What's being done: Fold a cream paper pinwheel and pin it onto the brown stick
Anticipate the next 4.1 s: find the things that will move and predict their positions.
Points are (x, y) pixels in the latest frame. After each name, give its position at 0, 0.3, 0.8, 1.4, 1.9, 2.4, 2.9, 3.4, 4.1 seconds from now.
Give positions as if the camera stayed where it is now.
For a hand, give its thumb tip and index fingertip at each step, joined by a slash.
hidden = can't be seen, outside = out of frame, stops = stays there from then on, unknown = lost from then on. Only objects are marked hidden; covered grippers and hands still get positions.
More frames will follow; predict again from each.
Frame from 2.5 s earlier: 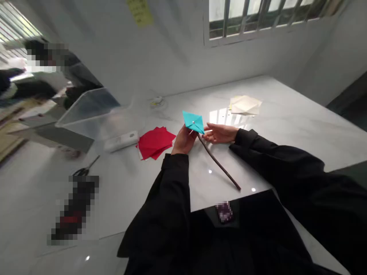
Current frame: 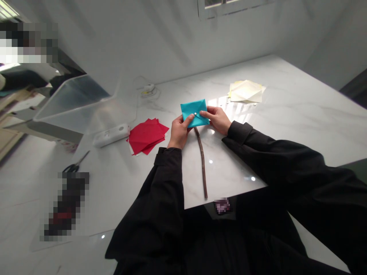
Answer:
turquoise paper sheet: (195, 113) (195, 113) (195, 115) (196, 117) (195, 117) (191, 109) (192, 112) (197, 113) (202, 113)
small white-headed pin: (196, 114) (195, 114) (196, 115) (198, 117) (202, 108) (214, 106) (223, 105) hidden hidden
left hand: (195, 113)/(193, 114) (194, 114)/(192, 114) (196, 115)/(193, 114) (199, 117)/(196, 116) (195, 117)/(192, 115) (187, 114)/(181, 111) (187, 118)/(178, 109) (192, 117)/(186, 108) (199, 121)/(194, 114)
right hand: (197, 112)/(197, 113) (199, 112)/(200, 114) (198, 113)/(199, 106) (198, 119)/(198, 117) (200, 107)/(205, 109) unknown

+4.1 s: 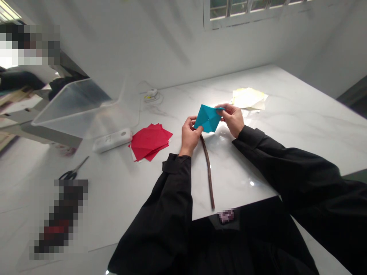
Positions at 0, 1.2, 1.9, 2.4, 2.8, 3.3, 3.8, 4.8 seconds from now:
turquoise paper sheet: (208, 119) (203, 114) (195, 118) (194, 118) (195, 122) (195, 124) (182, 131) (150, 143)
left hand: (204, 127)/(199, 120) (196, 122)/(191, 117) (179, 113)/(181, 132) (178, 114)/(179, 132) unknown
right hand: (215, 108)/(214, 109) (215, 109)/(223, 110) (210, 119)/(208, 115) (209, 121)/(207, 114) (209, 117)/(206, 112) (210, 118)/(203, 112) (208, 121)/(202, 109) (209, 123)/(204, 120)

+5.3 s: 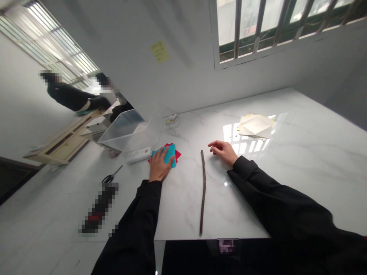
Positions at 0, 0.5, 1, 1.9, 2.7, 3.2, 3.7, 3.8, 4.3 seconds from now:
cream paper sheet: (256, 125) (256, 125) (254, 126) (206, 156) (207, 156) (191, 156) (195, 154) (195, 152) (204, 155)
left hand: (172, 156)/(167, 148) (169, 157)/(170, 156) (175, 165)/(178, 165) (182, 167)/(181, 154) (198, 158)/(192, 151) (188, 156)/(186, 153) (189, 157)/(187, 150) (189, 157)/(187, 151) (181, 154)/(190, 154)
right hand: (211, 149)/(208, 148) (242, 133)/(242, 122) (253, 132)/(252, 132) (218, 146)/(218, 151) (220, 145)/(219, 149) (213, 152)/(217, 151) (213, 150)/(217, 146) (213, 151)/(217, 149) (216, 151)/(224, 154)

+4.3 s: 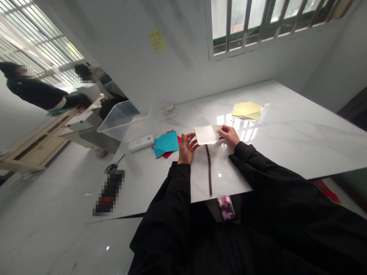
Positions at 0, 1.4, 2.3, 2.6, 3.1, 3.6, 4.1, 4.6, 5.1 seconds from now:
left hand: (186, 134)/(193, 135) (204, 142)/(196, 133) (207, 134)/(204, 131) (205, 134)/(203, 132) (205, 134)/(203, 132) (205, 135)/(203, 133) stops
right hand: (216, 132)/(222, 134) (208, 136)/(209, 141) (213, 130)/(213, 132) (212, 132)/(211, 134) stops

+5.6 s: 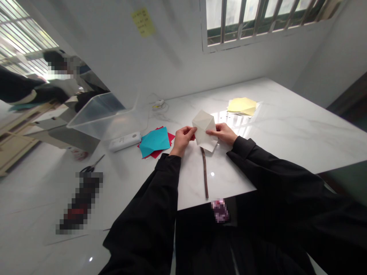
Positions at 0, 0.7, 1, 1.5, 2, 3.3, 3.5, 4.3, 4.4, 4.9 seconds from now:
cream paper sheet: (205, 130) (203, 128) (203, 128) (210, 122) (209, 121) (202, 124) stops
left hand: (198, 127)/(195, 132) (196, 126)/(193, 131) (196, 126)/(193, 130) (207, 138)/(202, 122) (204, 138)/(202, 124) (204, 131)/(198, 125) (203, 130)/(200, 129) (202, 128)/(202, 130) (201, 128)/(201, 131) (203, 129)/(202, 131)
right hand: (206, 132)/(206, 133) (208, 127)/(212, 133) (207, 127)/(213, 133) (215, 119)/(219, 125) (213, 120)/(217, 126) (207, 130)/(208, 133) (207, 130)/(208, 133) (206, 134)/(207, 135) stops

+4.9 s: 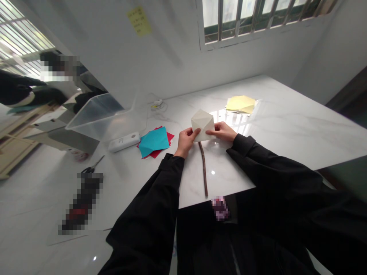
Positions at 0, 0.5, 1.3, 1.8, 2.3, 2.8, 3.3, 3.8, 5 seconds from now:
cream paper sheet: (202, 125) (203, 131) (202, 132) (202, 132) (202, 134) (201, 135) (203, 132) (202, 129) (202, 129)
left hand: (202, 128)/(201, 130) (195, 127)/(193, 125) (204, 131)/(198, 127) (200, 128)/(200, 129) (203, 132)/(201, 131) (202, 133)/(200, 132) (206, 136)/(199, 127) (200, 129)/(194, 125) (201, 131)/(198, 130)

